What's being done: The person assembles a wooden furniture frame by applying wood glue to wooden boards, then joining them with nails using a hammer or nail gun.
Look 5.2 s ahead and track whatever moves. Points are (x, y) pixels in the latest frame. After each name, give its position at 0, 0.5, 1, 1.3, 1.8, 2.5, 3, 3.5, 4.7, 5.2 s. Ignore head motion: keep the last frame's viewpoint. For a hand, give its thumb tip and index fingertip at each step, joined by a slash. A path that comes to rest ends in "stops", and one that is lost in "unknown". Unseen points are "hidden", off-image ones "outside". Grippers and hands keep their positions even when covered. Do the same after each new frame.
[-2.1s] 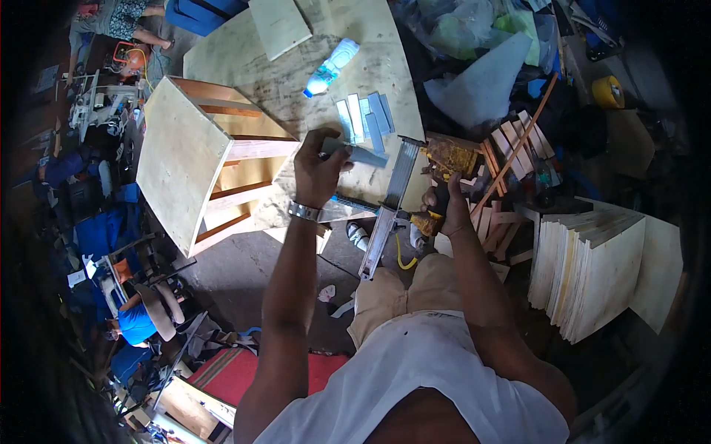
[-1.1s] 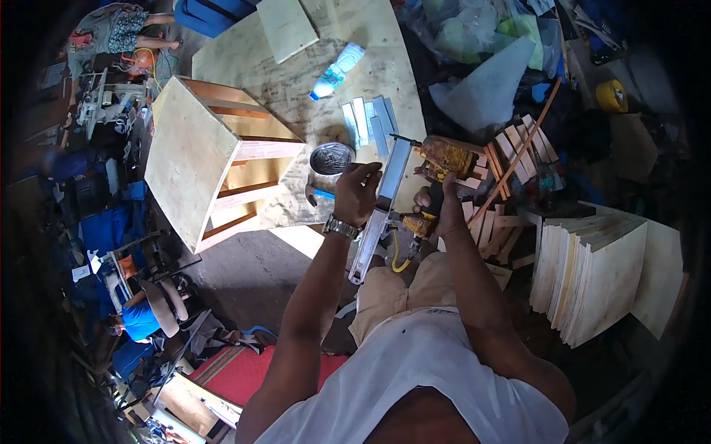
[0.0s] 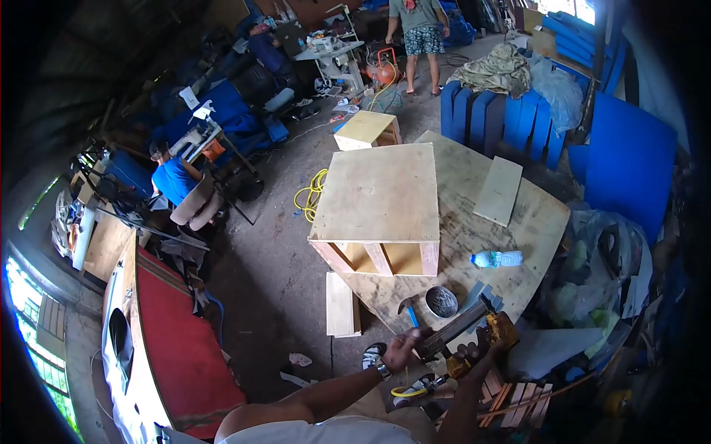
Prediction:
yellow pneumatic nail gun: (475, 335) (475, 337) (404, 258) (368, 237) (362, 233) (364, 230) (370, 233) (449, 321) (472, 341) (472, 341)
left hand: (412, 330)/(425, 327) (378, 308)/(382, 302) (330, 207)/(331, 201) (331, 208)/(333, 203) (330, 210)/(333, 203) (331, 210)/(334, 203) (331, 209)/(333, 203) (334, 210)/(334, 203) (433, 305)/(438, 301) (441, 300)/(444, 296)
right hand: (504, 342)/(480, 332) (487, 337)/(473, 331) (390, 258)/(393, 269) (347, 234)/(356, 247) (339, 226)/(351, 241) (339, 223)/(357, 241) (346, 227)/(364, 243) (431, 314)/(443, 321) (431, 348)/(431, 348) (424, 350)/(427, 350)

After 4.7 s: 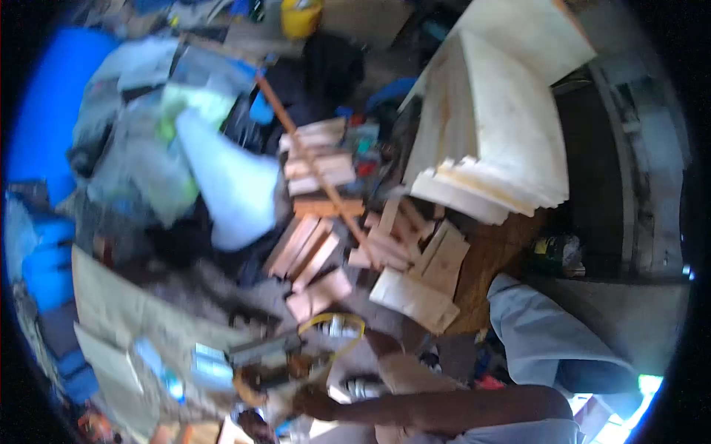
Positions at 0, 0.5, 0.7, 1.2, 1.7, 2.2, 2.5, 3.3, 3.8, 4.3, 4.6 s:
blue-handled claw hammer: hidden (289, 429) (298, 431) outside outside outside outside hidden hidden hidden hidden
left hand: (255, 412)/(247, 405) (244, 419)/(238, 413) (242, 435)/(235, 426) outside outside outside outside outside outside stops
right hand: (300, 394)/(300, 390) (308, 425)/(307, 418) (324, 431)/(317, 418) outside outside outside outside outside unknown

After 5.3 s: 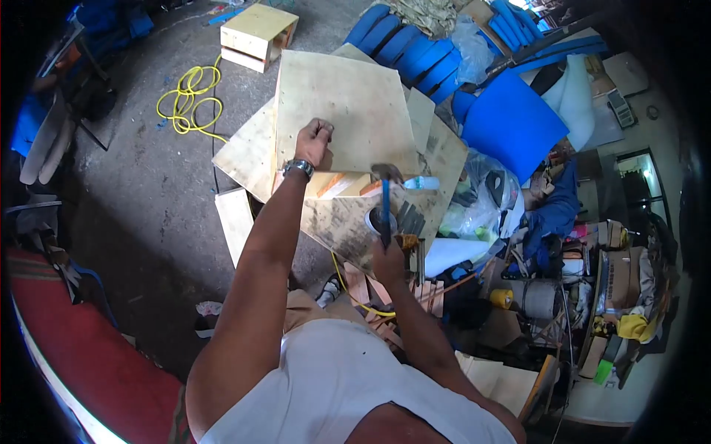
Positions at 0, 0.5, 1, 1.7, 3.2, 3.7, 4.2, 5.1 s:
blue-handled claw hammer: (386, 200) (401, 256) (423, 228) (426, 207) (471, 140) (448, 134) (465, 165) (435, 237)
plywood cabinet frame: (344, 120) (344, 120) (344, 120) (344, 120) (344, 120) (344, 120) (344, 120) (355, 130)
small bunch of metal nails: (325, 128) (328, 144) (356, 145) (367, 160) (341, 130) stops
left hand: (329, 127)/(332, 130) (331, 131)/(332, 131) (359, 151)/(356, 144) (370, 165)/(370, 162) (342, 129)/(349, 130) (339, 130)/(347, 131) (343, 128)/(349, 134) (347, 125)/(339, 126)
right hand: (382, 240)/(386, 239) (395, 294)/(394, 297) (420, 273)/(417, 274) (412, 252)/(411, 254) (455, 213)/(448, 211) (439, 207)/(437, 207) (436, 218)/(435, 222) (440, 260)/(444, 258)

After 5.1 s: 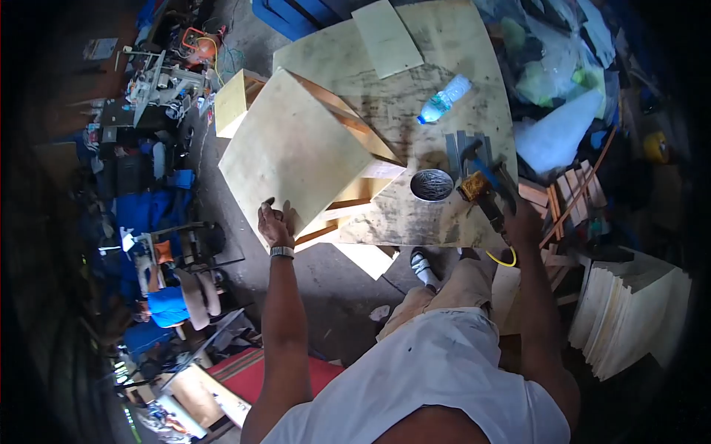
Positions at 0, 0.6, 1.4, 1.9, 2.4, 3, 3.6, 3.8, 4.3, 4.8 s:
blue-handled claw hammer: (487, 175) (471, 143) (457, 153) (457, 153) (457, 153) (457, 153) (466, 150) (462, 151) (500, 204) (422, 225)
plywood cabinet frame: (306, 158) (316, 143) (239, 201) (235, 211) (296, 143) (312, 156) stops
small bunch of metal nails: (270, 205) hidden hidden hidden hidden (338, 298) (420, 331) (406, 339) (306, 259) (311, 210)
left hand: (265, 202)/(271, 198) (343, 130)/(314, 115) (207, 232)/(195, 230) (200, 255)/(202, 257) (285, 212)/(291, 212) (334, 291)/(339, 287) (417, 328)/(426, 330) (399, 336)/(412, 335) (312, 259)/(308, 254) (318, 211)/(318, 208)
right hand: (507, 207)/(515, 197) (489, 163)/(493, 150) (328, 187)/(337, 190) (243, 196)/(249, 187) (229, 207)/(228, 193) (280, 253)/(273, 237) (492, 163)/(496, 146) (490, 158)/(498, 147) (505, 240)/(510, 241) (449, 268)/(453, 264)

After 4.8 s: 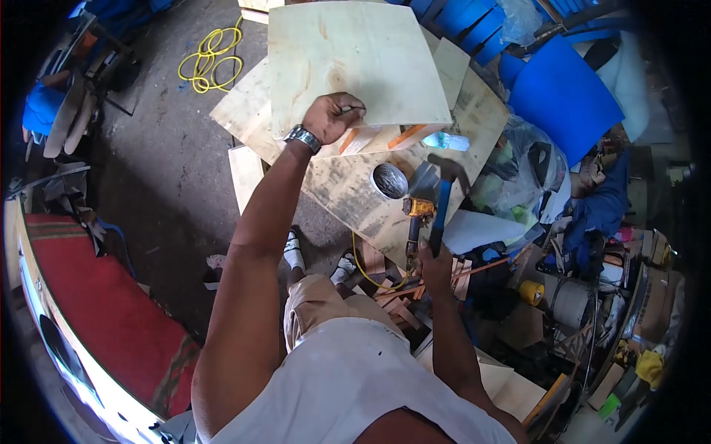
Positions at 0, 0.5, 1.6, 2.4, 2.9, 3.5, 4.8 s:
blue-handled claw hammer: (443, 198) (418, 212) (425, 165) (421, 126) (633, 349) (455, 4) (632, 112)
small bunch of metal nails: (353, 108) (337, 90) (357, 111) (357, 115) (318, 83) (307, 80) (309, 79)
left hand: (360, 114)/(361, 112) (343, 92)/(342, 92) (362, 116)/(367, 113) (360, 121)/(363, 117) (315, 83)/(324, 75) (300, 74)/(316, 73) (318, 73)/(321, 77)
right hand: (422, 246)/(421, 246) (416, 239)/(420, 240) (415, 218)/(416, 224) (401, 193)/(413, 196) (486, 231)/(477, 224) (487, 72)/(488, 104) (468, 141)/(455, 134)

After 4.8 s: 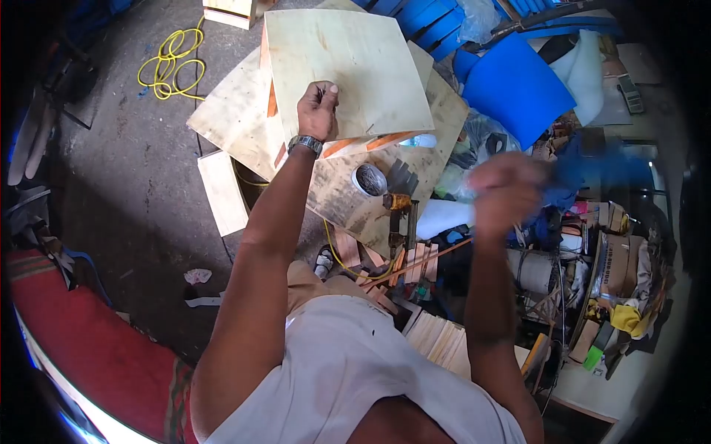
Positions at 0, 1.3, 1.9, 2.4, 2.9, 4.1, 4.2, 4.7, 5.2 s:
blue-handled claw hammer: (594, 170) (580, 150) (512, 106) (396, 225) (426, 243) (452, 130) (482, 125) (493, 121) (537, 138)
small bunch of metal nails: (324, 93) (332, 91) (333, 93) (342, 93) (381, 115) (379, 124) (377, 123) (343, 93) (345, 93)
left hand: (334, 88)/(335, 92) (338, 90)/(340, 91) (341, 88)/(342, 92) (341, 88)/(343, 91) (388, 116)/(384, 115) (380, 126)/(381, 121) (378, 125)/(381, 119) (338, 86)/(346, 91) (339, 86)/(350, 93)
right hand: (498, 172)/(486, 164) (501, 184)/(484, 186) (487, 178)/(476, 176) (390, 263)/(395, 265) (422, 281)/(420, 282) (457, 183)/(454, 186) (472, 180)/(467, 182) (476, 176)/(473, 180) (510, 162)/(501, 166)

